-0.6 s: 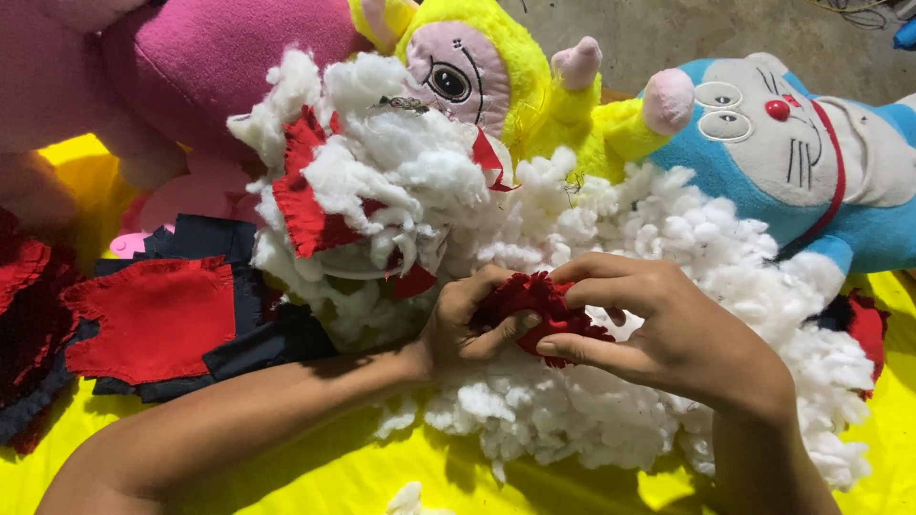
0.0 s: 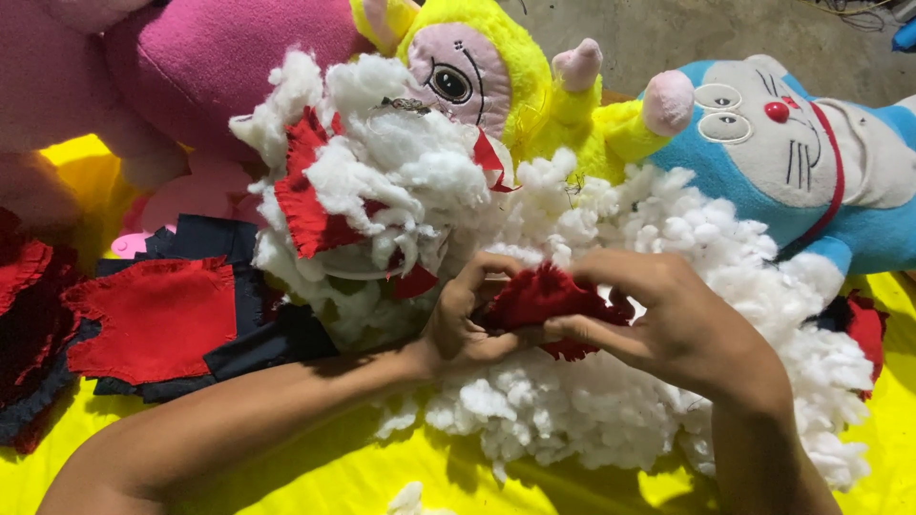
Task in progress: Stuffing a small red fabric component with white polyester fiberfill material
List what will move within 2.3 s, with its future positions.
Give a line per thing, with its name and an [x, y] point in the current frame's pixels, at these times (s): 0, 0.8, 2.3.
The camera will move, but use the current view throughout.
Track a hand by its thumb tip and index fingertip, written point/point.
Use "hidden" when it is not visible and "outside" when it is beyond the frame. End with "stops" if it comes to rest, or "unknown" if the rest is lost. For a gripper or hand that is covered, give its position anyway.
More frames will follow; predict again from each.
small red fabric pouch: [552, 306] [580, 308] [817, 287]
left hand: [544, 336]/[521, 278] [549, 327]/[527, 275] [543, 310]/[542, 315]
right hand: [556, 335]/[557, 283] [597, 328]/[595, 300] [833, 321]/[857, 273]

